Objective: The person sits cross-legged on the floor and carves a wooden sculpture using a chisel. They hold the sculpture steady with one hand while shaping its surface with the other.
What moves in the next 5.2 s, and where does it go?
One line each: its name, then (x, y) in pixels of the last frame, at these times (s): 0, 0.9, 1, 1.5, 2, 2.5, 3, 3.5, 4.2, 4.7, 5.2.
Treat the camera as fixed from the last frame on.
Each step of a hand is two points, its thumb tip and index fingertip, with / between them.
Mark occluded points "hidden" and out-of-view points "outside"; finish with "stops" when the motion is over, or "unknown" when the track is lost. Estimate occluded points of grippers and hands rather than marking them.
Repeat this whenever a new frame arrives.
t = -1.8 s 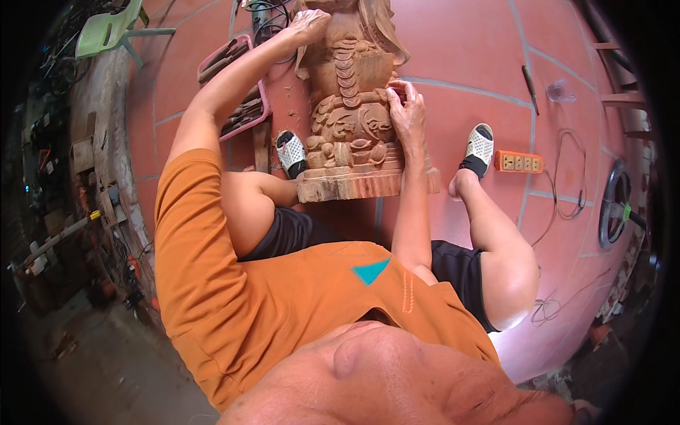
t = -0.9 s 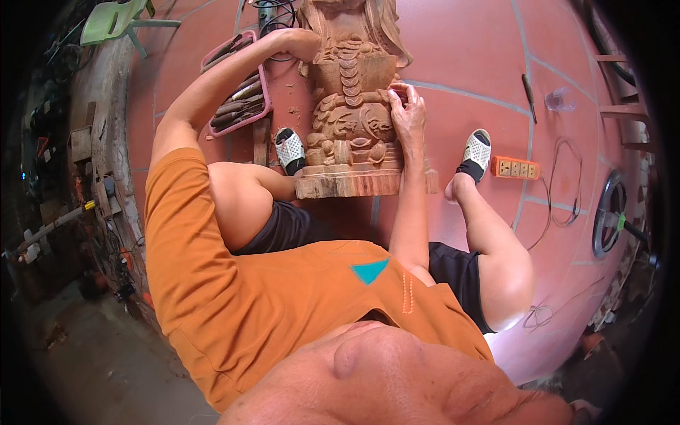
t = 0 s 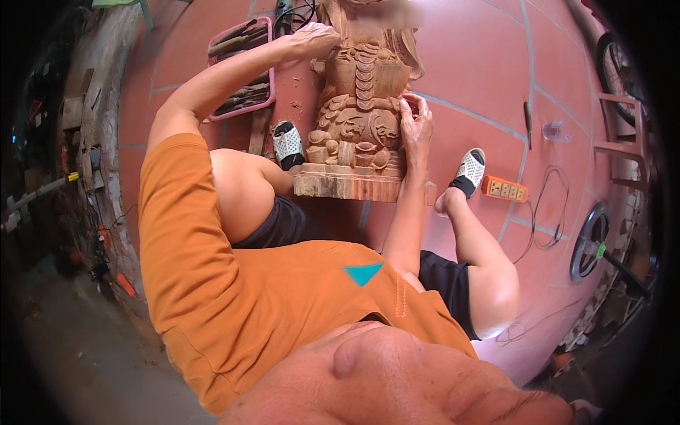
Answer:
small carving chisel: hidden (333, 49) (335, 51) (345, 57) (346, 57) (354, 59) (347, 48) (339, 49) (357, 50) (355, 44) (342, 52)
left hand: (326, 43)/(336, 43) (323, 50)/(330, 47) (322, 59)/(330, 56) (332, 55)/(342, 54) (332, 54)/(331, 53) (343, 57)/(351, 55) (337, 47)/(345, 46) (328, 50)/(337, 48) (346, 47)/(353, 47) (341, 44)/(353, 41) (328, 52)/(335, 52)
right hand: (403, 100)/(405, 97) (408, 100)/(409, 98) (410, 99)/(411, 96) (408, 100)/(409, 97) (405, 100)/(407, 96) (406, 101)/(409, 97) (401, 105)/(407, 98) (392, 61)/(402, 55) (383, 60)/(390, 55) (377, 64)/(389, 54) (376, 64)/(387, 54)

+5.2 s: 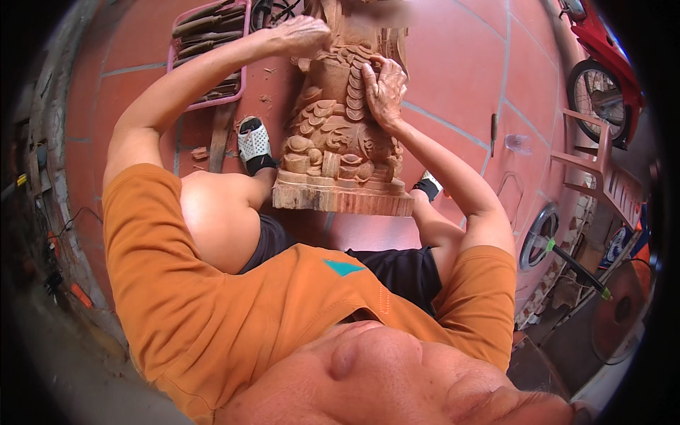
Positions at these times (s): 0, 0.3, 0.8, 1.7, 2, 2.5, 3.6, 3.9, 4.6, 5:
small carving chisel: (325, 49) (333, 51) (336, 51) (342, 51) (332, 46) (333, 49) (334, 46) (335, 46) hidden hidden
left hand: (309, 47)/(317, 48) (321, 50)/(323, 49) (319, 50)/(322, 50) (327, 51)/(334, 50) (320, 46)/(326, 46) (320, 45)/(329, 46) (325, 43)/(325, 42) (324, 44)/(325, 43) (310, 47)/(314, 46) (331, 41)/(331, 38)

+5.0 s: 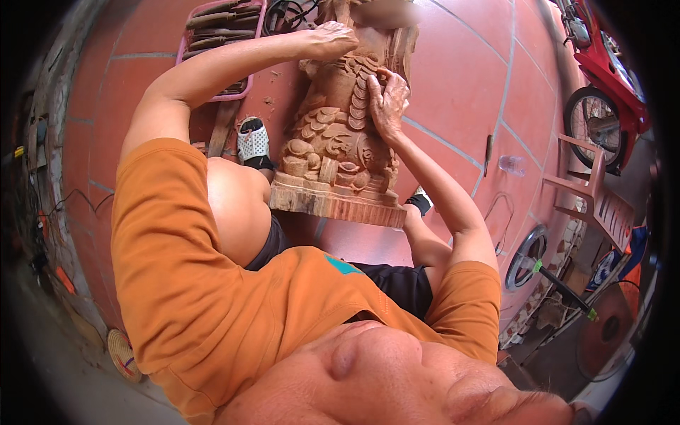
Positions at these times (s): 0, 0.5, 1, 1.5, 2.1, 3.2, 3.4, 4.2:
small carving chisel: hidden (361, 61) (355, 59) (343, 55) (337, 59) (332, 58) (333, 59) (323, 56)
left hand: (342, 50)/(341, 47) (344, 59)/(344, 59) (342, 59)/(339, 56) (325, 57)/(331, 56) (324, 60)/(333, 59) (321, 57)/(328, 58) (320, 55)/(328, 54) (315, 58)/(324, 59)

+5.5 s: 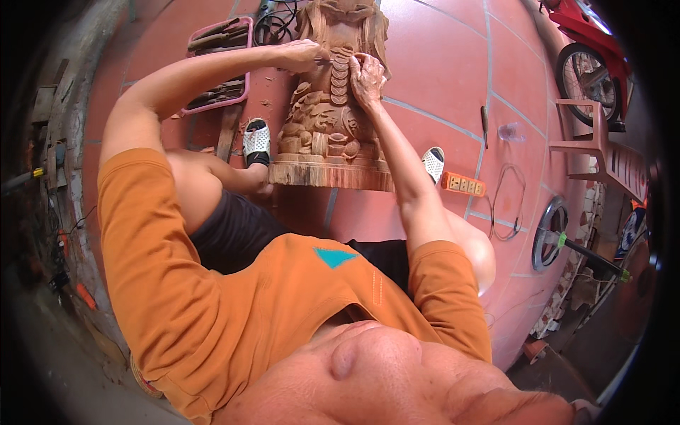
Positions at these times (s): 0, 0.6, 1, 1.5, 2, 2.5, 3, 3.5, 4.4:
small carving chisel: (325, 60) (320, 79) (324, 67) (317, 66) (318, 73) (328, 61) (325, 66) (330, 74) (306, 70)
left hand: (311, 65)/(326, 59) (319, 86)/(328, 72) (321, 75)/(325, 60) (315, 77)/(321, 67) (316, 83)/(321, 73) (324, 73)/(329, 63) (320, 79)/(326, 70) (322, 81)/(331, 71) (299, 75)/(312, 69)
right hand: (351, 60)/(358, 57) (352, 59)/(357, 55) (353, 60)/(357, 57) (354, 60)/(358, 57) (357, 61)/(359, 57) (400, 49)/(399, 42) (443, 181)/(442, 175) (418, 237)/(420, 234) (406, 298)/(413, 302)

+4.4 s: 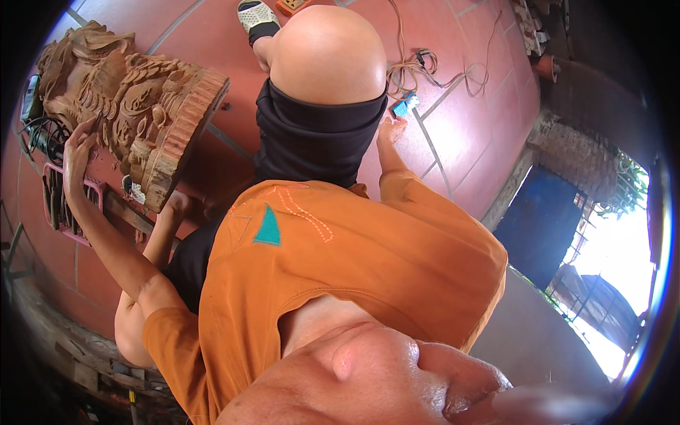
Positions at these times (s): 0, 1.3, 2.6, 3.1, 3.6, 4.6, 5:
small carving chisel: (93, 125) (95, 127) (89, 136) (87, 139) (87, 140) (91, 113) (89, 107)
left hand: (94, 134)/(96, 117) (96, 133)/(96, 120) (89, 145)/(87, 132) (87, 149)/(84, 135) (86, 148)/(85, 134) (90, 125)/(86, 115) (93, 109)/(89, 105)
right hand: (389, 120)/(398, 117) (401, 124)/(408, 116) (392, 109)/(410, 122) (389, 112)/(412, 126) (389, 113)/(412, 127) outside (136, 7)/outside

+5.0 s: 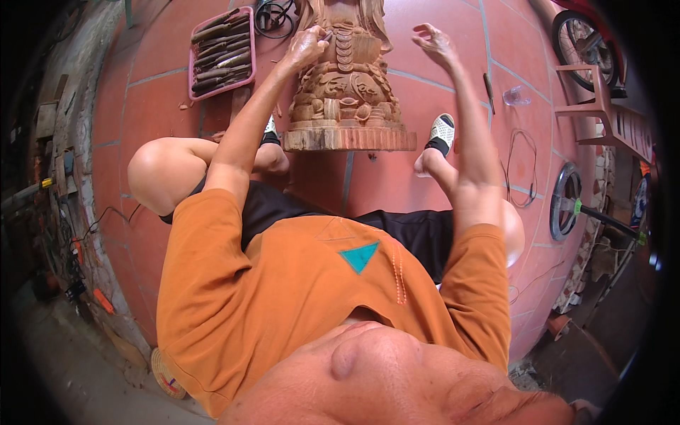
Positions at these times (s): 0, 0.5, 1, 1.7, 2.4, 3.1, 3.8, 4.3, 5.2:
small carving chisel: (325, 37) (328, 54) (327, 44) (327, 63) (324, 37) (328, 69) (334, 62) (336, 33) (340, 64)
left hand: (326, 43)/(325, 36) (327, 58)/(325, 55) (324, 51)/(325, 44) (321, 66)/(321, 58) (322, 43)/(320, 39) (322, 63)/(322, 58) (328, 60)/(327, 53) (331, 40)/(334, 33) (330, 60)/(336, 56)
right hand: (415, 39)/(417, 31) (369, 40)/(370, 36) (366, 41)/(367, 37) (366, 42)/(369, 36) (361, 41)/(363, 35) (366, 45)/(369, 39) (372, 47)/(375, 42) (365, 51)/(364, 49) (368, 52)/(368, 48)

